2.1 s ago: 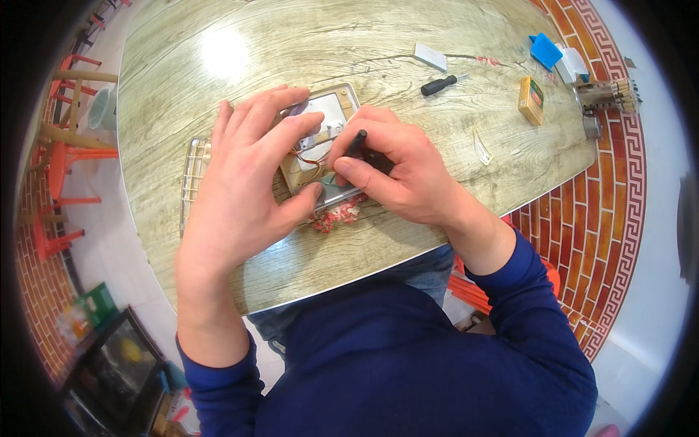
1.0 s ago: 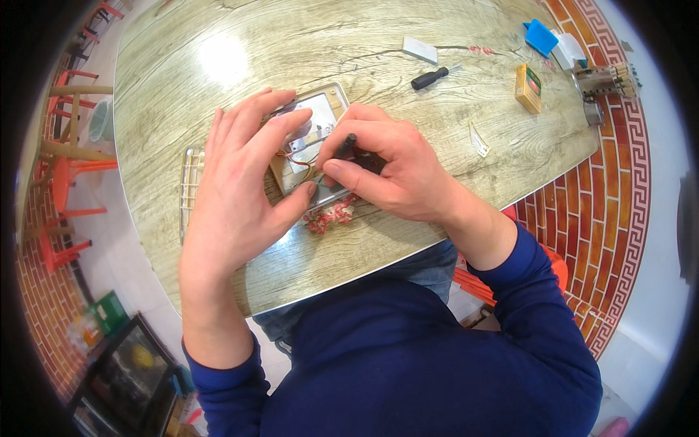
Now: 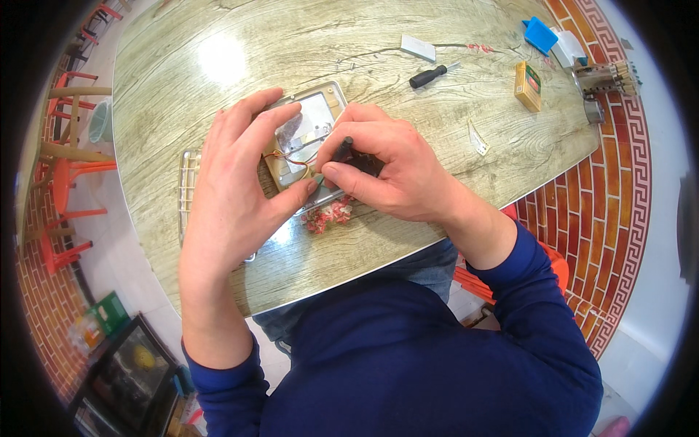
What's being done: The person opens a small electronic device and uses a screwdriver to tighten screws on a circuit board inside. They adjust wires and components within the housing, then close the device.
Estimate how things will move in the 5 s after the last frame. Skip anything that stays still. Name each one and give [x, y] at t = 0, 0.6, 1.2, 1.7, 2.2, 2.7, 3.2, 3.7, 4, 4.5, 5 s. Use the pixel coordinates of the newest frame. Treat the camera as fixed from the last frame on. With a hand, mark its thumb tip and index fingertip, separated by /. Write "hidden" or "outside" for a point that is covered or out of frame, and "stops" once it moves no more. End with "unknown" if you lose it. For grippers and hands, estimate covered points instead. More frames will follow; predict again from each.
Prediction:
black-handled screwdriver: [342, 151] [342, 151] [344, 149] [343, 154] [346, 175] [325, 177] [330, 170] [334, 167] [331, 169] [335, 157] [337, 164]
gold device housing with circuit board: [309, 142] [309, 142] [309, 142] [308, 142] [309, 143] [318, 141] [322, 137] stops
right hand: [327, 171]/[322, 165] [325, 176]/[326, 167] [325, 175]/[325, 167] [325, 178]/[322, 167] [325, 188]/[316, 179] [335, 177]/[318, 170] [330, 166]/[366, 166] [353, 165]/[335, 159] [342, 168]/[350, 160] [334, 152]/[354, 136] [343, 160]/[363, 151]

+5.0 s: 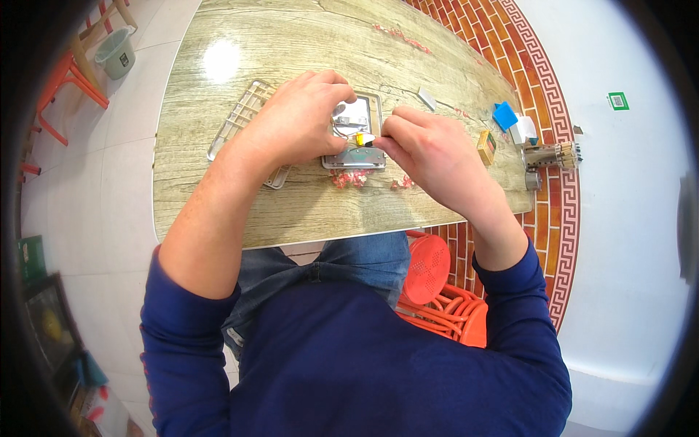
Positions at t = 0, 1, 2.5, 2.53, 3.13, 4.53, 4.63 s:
black-handled screwdriver: [369, 144] [371, 143] hidden hidden hidden [359, 191] [357, 193]
ribbed device back cover: [240, 122] [240, 122] [240, 122] [240, 122] [240, 122] [296, 148] [305, 164]
left hand: [336, 138]/[347, 98] [336, 139]/[346, 100] [337, 138]/[346, 99] [336, 137]/[346, 99] [325, 138]/[339, 103] [311, 144]/[333, 99] [312, 140]/[337, 98]
right hand: [376, 142]/[391, 141] [371, 148]/[377, 140] [376, 150]/[377, 142] [375, 149]/[378, 141] [380, 156]/[378, 150] [367, 206]/[372, 192] [365, 204]/[370, 193]

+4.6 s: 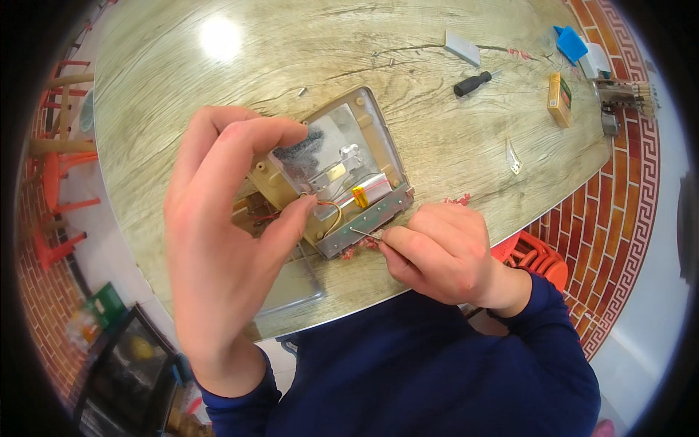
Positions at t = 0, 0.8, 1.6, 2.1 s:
black-handled screwdriver: [378, 238] [411, 208] [431, 220] [431, 229]
gold device housing with circuit board: [333, 173] [315, 175] [350, 175] [374, 189]
left hand: [287, 203]/[290, 137] [289, 243]/[256, 194] [302, 308]/[299, 289] [337, 349]/[327, 310]
right hand: [392, 246]/[394, 241] [357, 253]/[395, 137] [403, 220]/[408, 151] [408, 229]/[407, 163]

